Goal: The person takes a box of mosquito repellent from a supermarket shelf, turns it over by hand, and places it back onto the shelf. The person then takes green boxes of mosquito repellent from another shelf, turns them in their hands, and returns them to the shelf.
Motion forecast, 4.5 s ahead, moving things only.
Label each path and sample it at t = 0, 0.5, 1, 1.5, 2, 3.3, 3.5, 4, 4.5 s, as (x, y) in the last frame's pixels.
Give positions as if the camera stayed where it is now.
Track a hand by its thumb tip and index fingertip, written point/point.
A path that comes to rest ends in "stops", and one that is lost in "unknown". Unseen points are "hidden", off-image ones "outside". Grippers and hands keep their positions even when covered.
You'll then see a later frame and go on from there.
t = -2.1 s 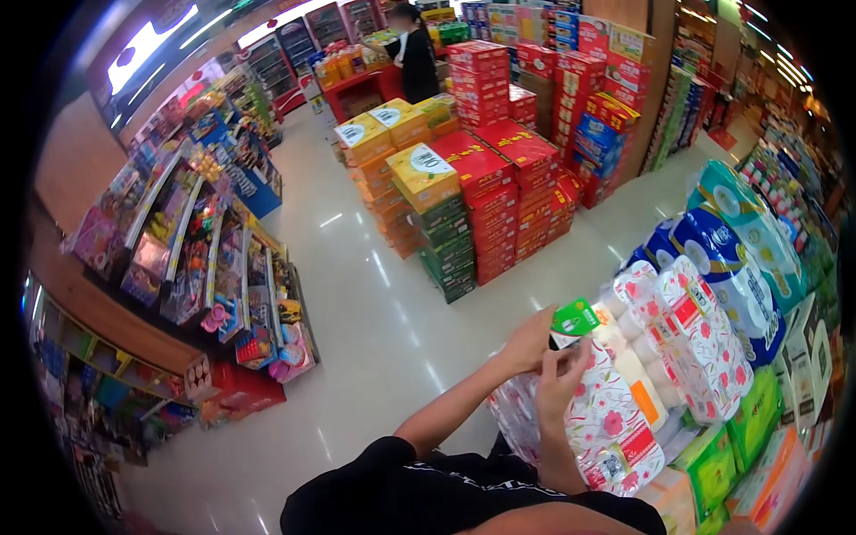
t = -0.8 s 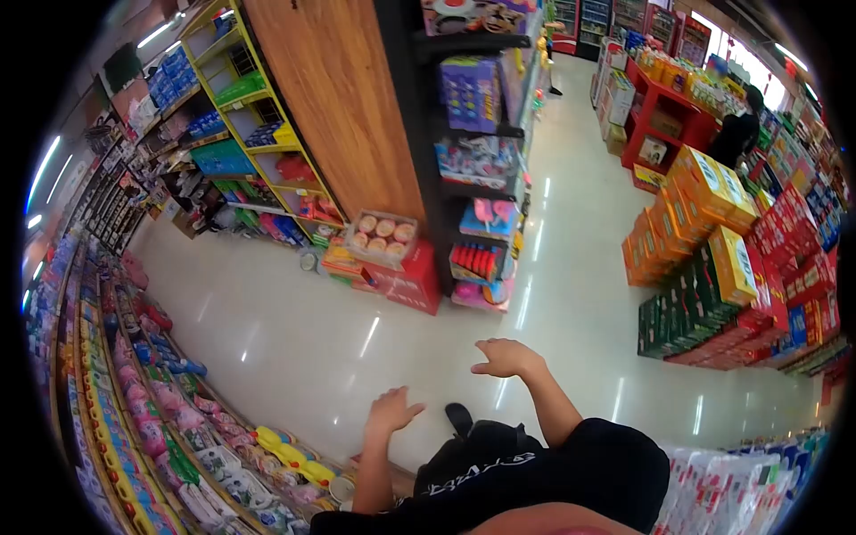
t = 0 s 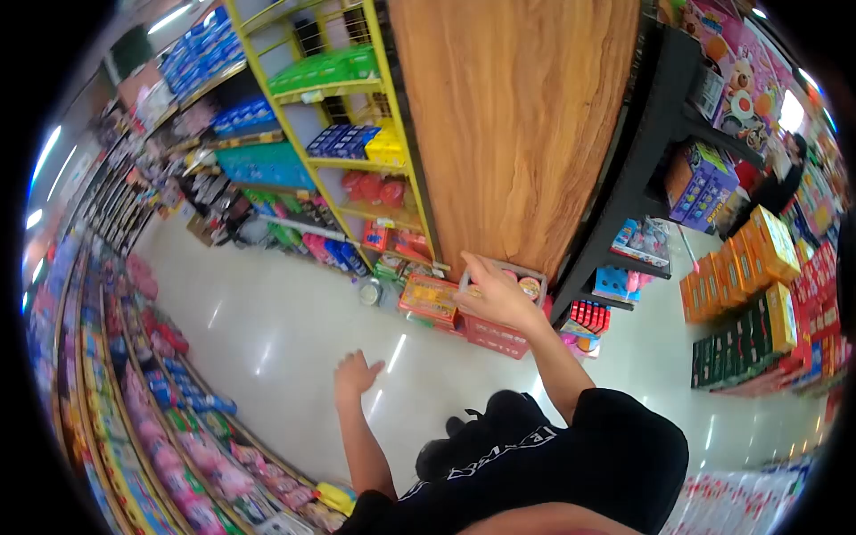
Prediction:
green mosquito repellent box: hidden hidden (341, 70) (302, 56) (291, 250) hidden hidden hidden hidden
left hand: (383, 364)/(358, 356) (339, 102)/(320, 85) (344, 76)/(331, 58) (323, 64)/(296, 55) (360, 236)/(339, 182) unknown
right hand: (459, 298)/(465, 255) (370, 135)/(383, 108) (329, 79)/(341, 62) (300, 74)/(321, 59) (317, 287)/(341, 277) unknown

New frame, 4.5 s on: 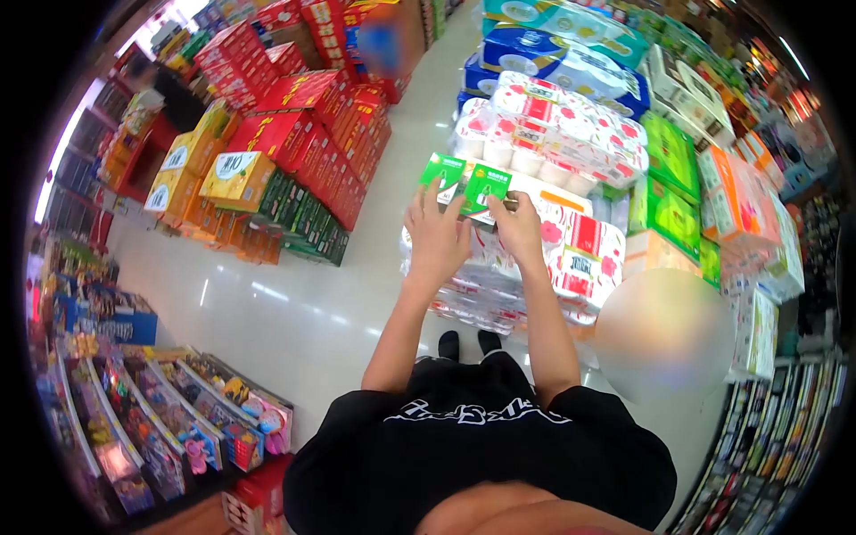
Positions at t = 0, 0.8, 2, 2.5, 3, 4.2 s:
green mosquito repellent box: (486, 193) (471, 205) stops
left hand: (462, 221)/(455, 195) (396, 370)/(371, 347) outside outside outside unknown
right hand: (491, 198)/(503, 197) (386, 303)/(401, 247) outside outside unknown

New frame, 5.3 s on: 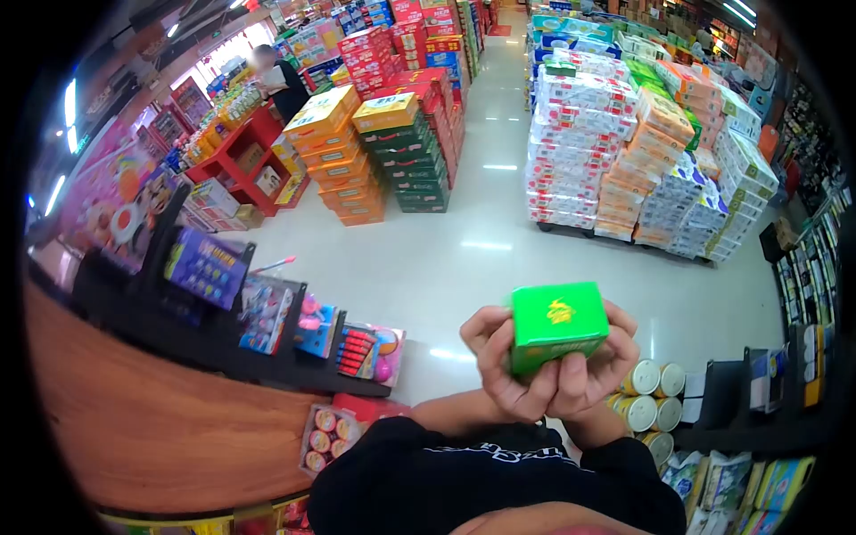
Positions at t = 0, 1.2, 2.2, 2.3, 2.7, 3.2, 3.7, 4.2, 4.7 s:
green mosquito repellent box: (540, 74) (540, 74) (501, 79) (488, 94) (487, 244) outside outside hidden hidden
green mosquito repellent box: hidden (584, 40) (551, 68) (545, 73) (507, 108) (344, 488) outside hidden hidden
green mosquito repellent box: (558, 326) (599, 75) (528, 51) (519, 59) (516, 153) (399, 479) outside hidden hidden
left hand: (550, 358)/(513, 333) (602, 76)/(588, 64) (532, 47)/(510, 45) (525, 55)/(500, 55) (529, 150)/(506, 184) (427, 476)/outside unknown
right hand: (566, 359)/(597, 325) (604, 74)/(607, 72) (534, 51)/(528, 46) (528, 59)/(514, 50) (530, 147)/(474, 130) (426, 466)/(325, 449) outside unknown

